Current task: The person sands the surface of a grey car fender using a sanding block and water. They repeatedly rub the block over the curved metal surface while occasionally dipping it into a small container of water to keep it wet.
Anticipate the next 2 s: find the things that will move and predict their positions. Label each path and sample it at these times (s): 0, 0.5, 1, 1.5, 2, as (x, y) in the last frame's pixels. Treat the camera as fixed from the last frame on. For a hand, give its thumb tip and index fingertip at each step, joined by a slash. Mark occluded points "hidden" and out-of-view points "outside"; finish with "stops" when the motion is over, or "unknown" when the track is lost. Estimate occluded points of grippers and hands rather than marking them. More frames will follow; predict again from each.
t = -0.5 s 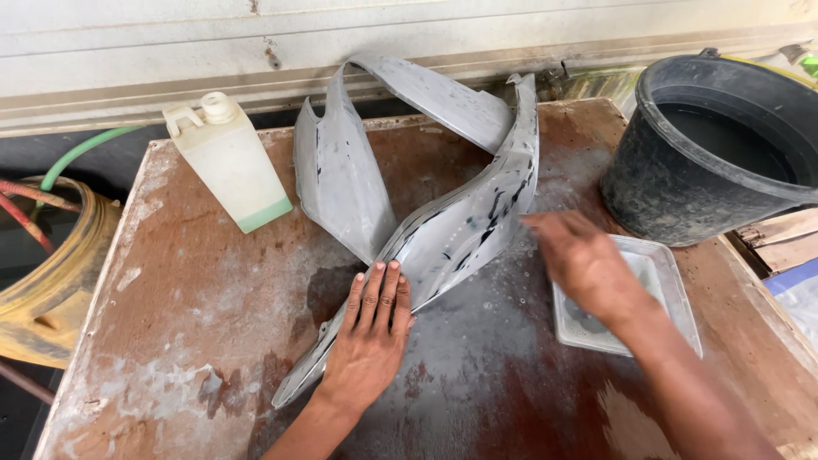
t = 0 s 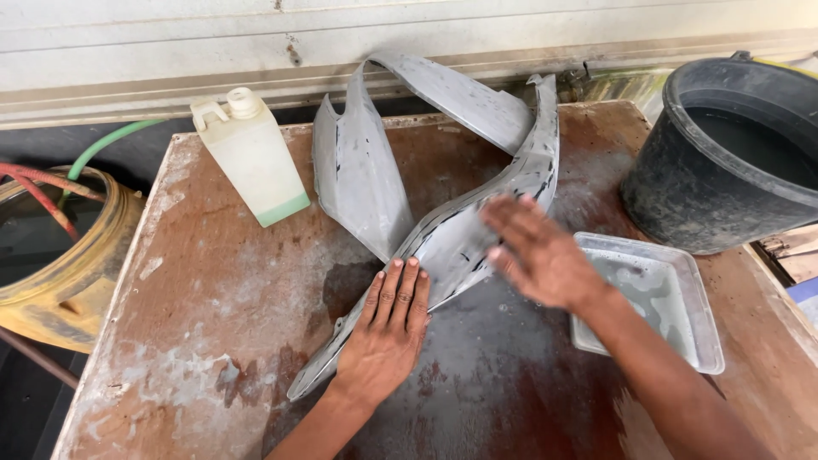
small grey sanding block: (501, 212) (501, 201) (496, 201) (500, 201) (484, 229)
right hand: (485, 263)/(477, 214) (486, 253)/(474, 209) (480, 249)/(482, 205) (480, 255)/(483, 206) (495, 273)/(477, 233)

